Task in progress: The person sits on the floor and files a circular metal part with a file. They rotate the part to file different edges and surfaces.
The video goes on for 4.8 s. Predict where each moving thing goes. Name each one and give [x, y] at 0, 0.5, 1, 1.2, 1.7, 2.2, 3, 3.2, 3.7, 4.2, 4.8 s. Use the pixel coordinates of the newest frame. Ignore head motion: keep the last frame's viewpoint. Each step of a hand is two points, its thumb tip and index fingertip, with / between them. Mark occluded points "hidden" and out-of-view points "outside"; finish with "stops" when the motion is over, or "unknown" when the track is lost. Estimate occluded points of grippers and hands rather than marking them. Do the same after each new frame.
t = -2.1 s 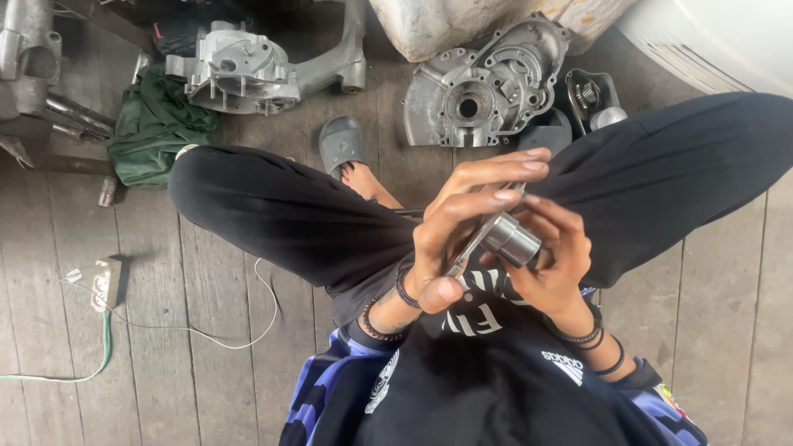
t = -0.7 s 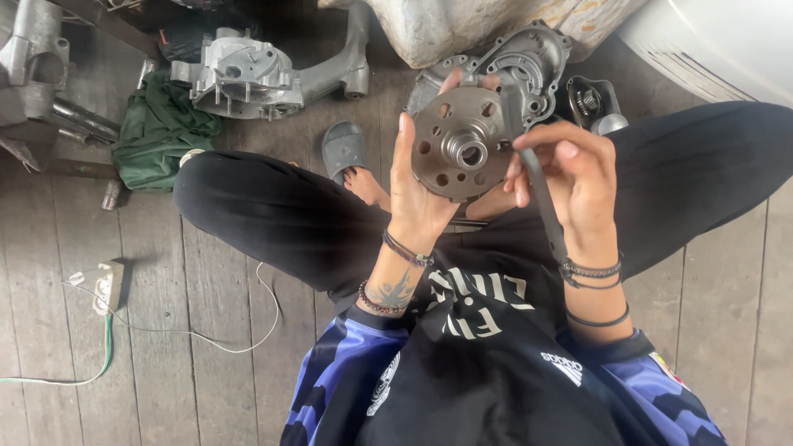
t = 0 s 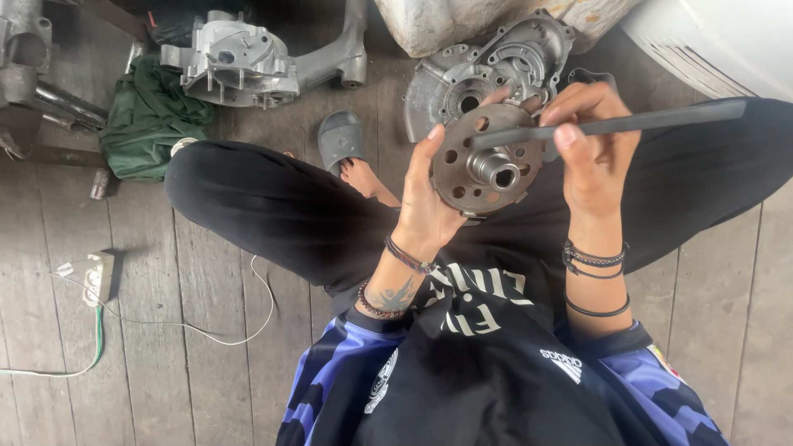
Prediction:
perforated metal disc with shaft: [487, 160] [497, 166] [500, 172] [500, 175] [501, 180] [502, 183] [506, 181] [503, 178] stops
long dark metal file: [610, 125] [609, 114] [614, 109] [612, 110] [610, 122] [609, 121] [615, 130] [630, 134] [629, 136] [614, 144] [623, 132]
left hand: [441, 122]/[508, 90] [462, 133]/[517, 104] [467, 135]/[522, 111] [472, 137]/[525, 114] [476, 149]/[527, 121] [475, 142]/[529, 119] [479, 143]/[537, 119] [475, 141]/[533, 113] [475, 142]/[535, 113] [470, 142]/[528, 109] [471, 141]/[527, 110]
right hand: [560, 125]/[552, 123] [560, 130]/[575, 115] [558, 123]/[591, 108] [554, 126]/[568, 132] [548, 142]/[574, 132] [548, 139]/[560, 140] [561, 147]/[574, 144] [568, 148]/[578, 146] [586, 145]/[609, 135] [580, 152]/[605, 139] [594, 137]/[616, 126]

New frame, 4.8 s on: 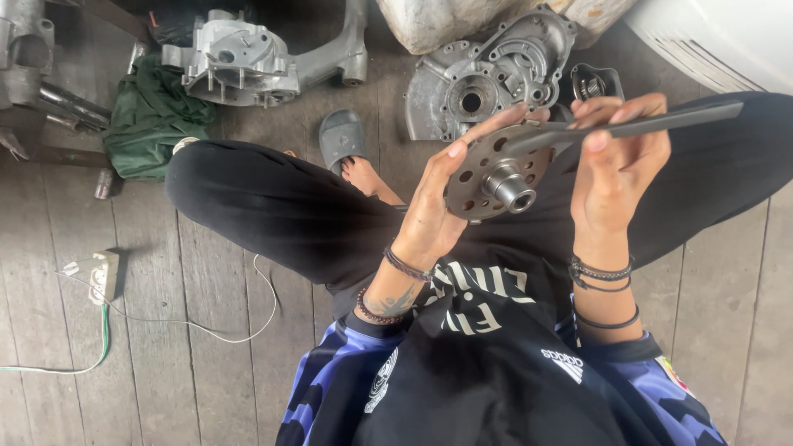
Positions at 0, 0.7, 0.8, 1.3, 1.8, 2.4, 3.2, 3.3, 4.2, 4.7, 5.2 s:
perforated metal disc with shaft: [498, 171] [499, 172] [500, 172] [501, 174] [494, 186] [496, 200] [498, 165] [495, 164] [492, 160] stops
long dark metal file: [622, 129] [622, 133] [630, 128] [611, 134] [584, 132] [590, 130] [631, 217] [613, 238] [581, 191] [587, 190] [591, 195]
left hand: [466, 140]/[524, 107] [469, 138]/[527, 106] [470, 141]/[529, 106] [469, 138]/[529, 109] [485, 143]/[533, 123] [497, 148]/[541, 128] [482, 145]/[512, 103] [472, 142]/[505, 99] [455, 139]/[492, 95] [452, 140]/[490, 93] [449, 141]/[486, 92]
right hand: [592, 135]/[615, 123] [585, 140]/[609, 128] [601, 129]/[621, 123] [570, 145]/[594, 132] [517, 181]/[542, 137] [517, 186]/[548, 149] [561, 225]/[607, 206] [559, 247]/[602, 224] [551, 193]/[577, 185] [554, 191]/[580, 183] [556, 197]/[583, 189]

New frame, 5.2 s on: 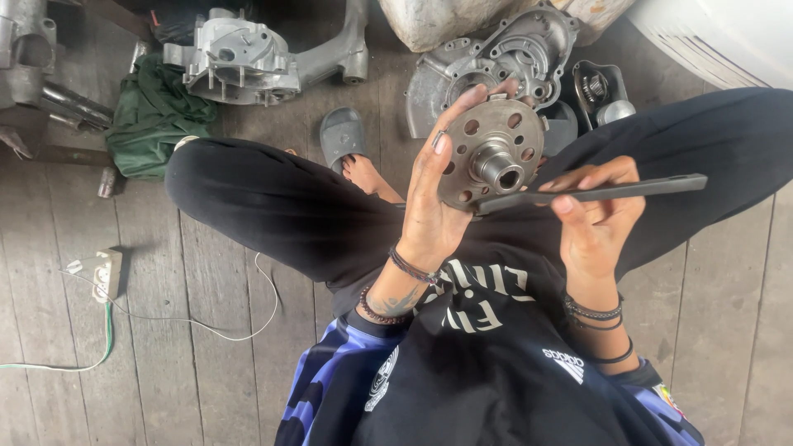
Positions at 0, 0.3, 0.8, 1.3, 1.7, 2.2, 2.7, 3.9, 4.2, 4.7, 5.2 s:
perforated metal disc with shaft: [491, 155] [492, 156] [491, 155] [492, 157] [494, 159] [493, 158] [492, 160] [502, 170] [505, 173] [513, 180] [516, 181]
long dark metal file: [592, 193] [596, 187] [589, 193] [607, 186] [599, 192] [608, 187] [626, 185] [629, 162] [661, 155] [676, 115] [680, 113]
left hand: [448, 139]/[486, 90] [449, 137]/[489, 88] [448, 139]/[485, 90] [449, 140]/[487, 93] [451, 142]/[490, 98] [449, 141]/[488, 96] [448, 142]/[488, 96] [472, 148]/[515, 109] [480, 150]/[523, 114] [498, 156]/[539, 123] [500, 159]/[539, 126]
right hand: [556, 195]/[584, 187] [561, 188]/[590, 180] [547, 198]/[576, 186] [575, 187]/[602, 179] [557, 197]/[586, 185] [571, 190]/[600, 181] [584, 188]/[617, 179] [567, 192]/[610, 163] [587, 183]/[629, 162] [604, 153]/[643, 96] [610, 146]/[639, 108]

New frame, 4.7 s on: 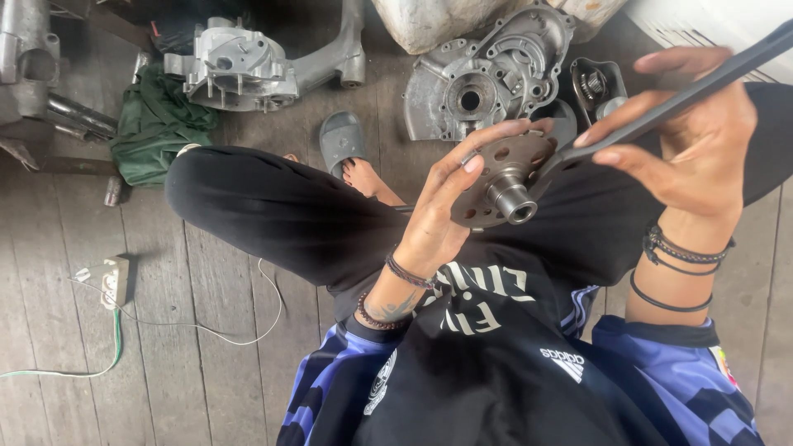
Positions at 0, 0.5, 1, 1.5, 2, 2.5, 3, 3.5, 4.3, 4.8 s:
long dark metal file: [667, 109] [671, 108] [667, 96] [652, 105] [640, 114] [657, 107] [659, 108] [676, 102] [669, 114] [622, 163]
left hand: [485, 156]/[527, 122] [488, 158]/[527, 124] [499, 162]/[541, 129] [504, 165]/[548, 137] [506, 166]/[551, 140] [500, 168]/[542, 134] [495, 163]/[535, 130] [485, 160]/[525, 123] [492, 165]/[534, 129] [490, 168]/[533, 129]
right hand: [596, 149]/[633, 91] [602, 142]/[630, 104] [584, 158]/[602, 122] [580, 161]/[599, 120] [576, 175]/[592, 134] [581, 167]/[607, 130] [578, 167]/[603, 131] [597, 161]/[634, 117] [639, 119]/[653, 155] [584, 167]/[627, 154]

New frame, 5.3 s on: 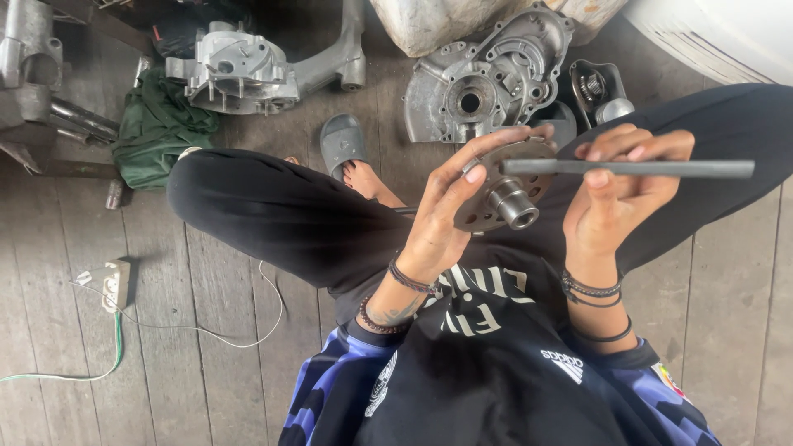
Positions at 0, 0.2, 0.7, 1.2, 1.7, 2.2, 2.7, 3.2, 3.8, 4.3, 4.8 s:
long dark metal file: [628, 167] [618, 189] [630, 154] [614, 152] [630, 139] [602, 199] [587, 203] [587, 173] [586, 178] [587, 178] [592, 175]
left hand: [486, 166]/[530, 129] [481, 163]/[524, 125] [485, 166]/[536, 134] [473, 157]/[529, 136] [463, 158]/[535, 133] [490, 173]/[522, 128] [491, 168]/[519, 124] [453, 158]/[519, 129] [450, 156]/[516, 133] [456, 158]/[517, 133] [457, 158]/[520, 132]
right hand: [595, 167]/[634, 158] [584, 187]/[610, 180] [594, 162]/[601, 149] [551, 169]/[575, 147] [567, 153]/[598, 139] [631, 196]/[628, 165] [608, 213]/[611, 200] [622, 188]/[629, 180] [618, 191]/[624, 185] [619, 192]/[625, 186] [624, 189]/[631, 183]

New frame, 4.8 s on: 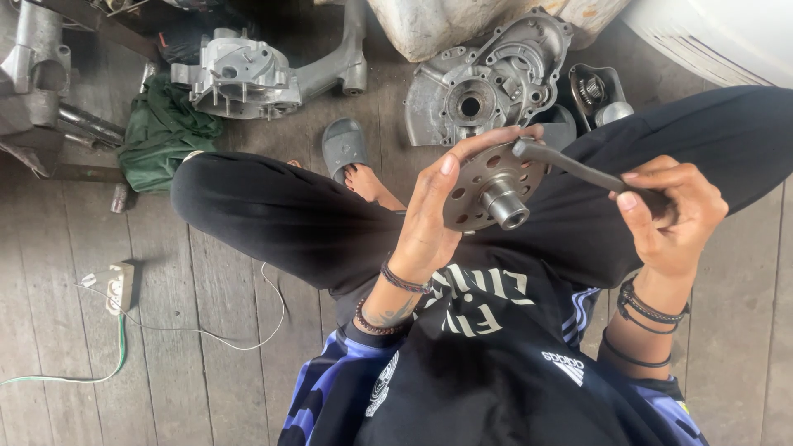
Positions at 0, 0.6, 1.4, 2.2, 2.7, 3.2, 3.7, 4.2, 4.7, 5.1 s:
perforated metal disc with shaft: [496, 186] [497, 187] [496, 185] [494, 188] [492, 187] [499, 191] [497, 191] [496, 198] [502, 201] [505, 204]
long dark metal file: [592, 175] [582, 186] [582, 185] [583, 182] [602, 170] [597, 180] [612, 172] [667, 126] [610, 170] [636, 165]
left hand: [456, 155]/[518, 131] [458, 155]/[519, 131] [456, 156]/[517, 132] [455, 157]/[515, 133] [446, 154]/[511, 132] [465, 163]/[528, 140] [465, 163]/[524, 141] [458, 163]/[518, 136] [464, 162]/[522, 139] [470, 168]/[535, 147]
right hand: [624, 188]/[631, 183] [614, 196]/[621, 191] [614, 195]/[623, 190] [616, 194]/[621, 189] [627, 184]/[657, 166] [624, 186]/[636, 179] [637, 180]/[655, 173] [699, 129]/[719, 79] [631, 172]/[611, 135] [659, 171]/[682, 120]

